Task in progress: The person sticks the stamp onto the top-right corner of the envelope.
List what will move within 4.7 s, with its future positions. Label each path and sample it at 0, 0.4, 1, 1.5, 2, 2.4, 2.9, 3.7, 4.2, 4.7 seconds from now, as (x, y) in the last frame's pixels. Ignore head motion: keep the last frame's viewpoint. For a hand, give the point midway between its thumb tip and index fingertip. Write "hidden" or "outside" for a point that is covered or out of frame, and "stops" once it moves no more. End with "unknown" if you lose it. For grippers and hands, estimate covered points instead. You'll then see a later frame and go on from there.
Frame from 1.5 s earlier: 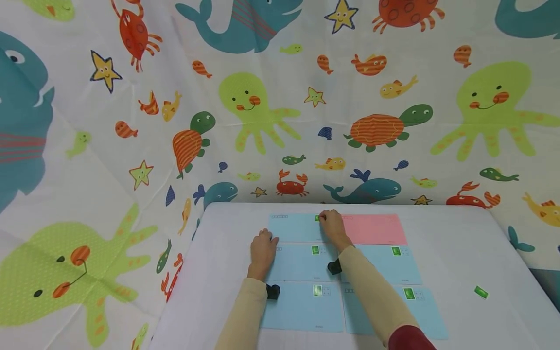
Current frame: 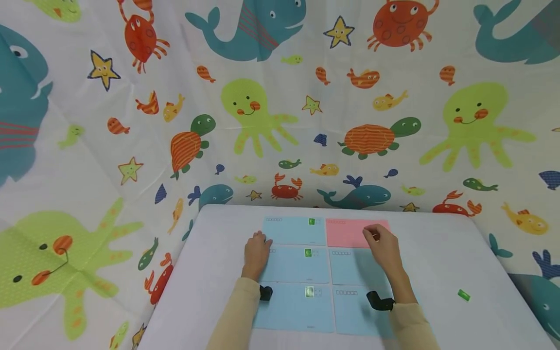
small green postage stamp: (464, 295) (464, 295) hidden hidden hidden hidden (459, 288) (449, 274) (454, 274) (445, 277)
right hand: (361, 232) (389, 243) (439, 263) (459, 277) (463, 289) (460, 287) (460, 287) (455, 272) (454, 271) (447, 276)

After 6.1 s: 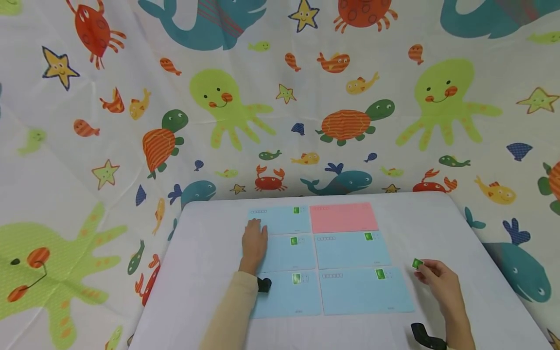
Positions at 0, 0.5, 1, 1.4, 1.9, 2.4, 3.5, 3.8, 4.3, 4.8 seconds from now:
small green postage stamp: (417, 263) (408, 262) (394, 254) (388, 247) (386, 218) (370, 199) (357, 207) stops
left hand: (258, 224) (304, 225) (311, 232) stops
right hand: (419, 265) (408, 264) (394, 254) (389, 246) (386, 217) (372, 199) (359, 206) (359, 208) (363, 206) (367, 207)

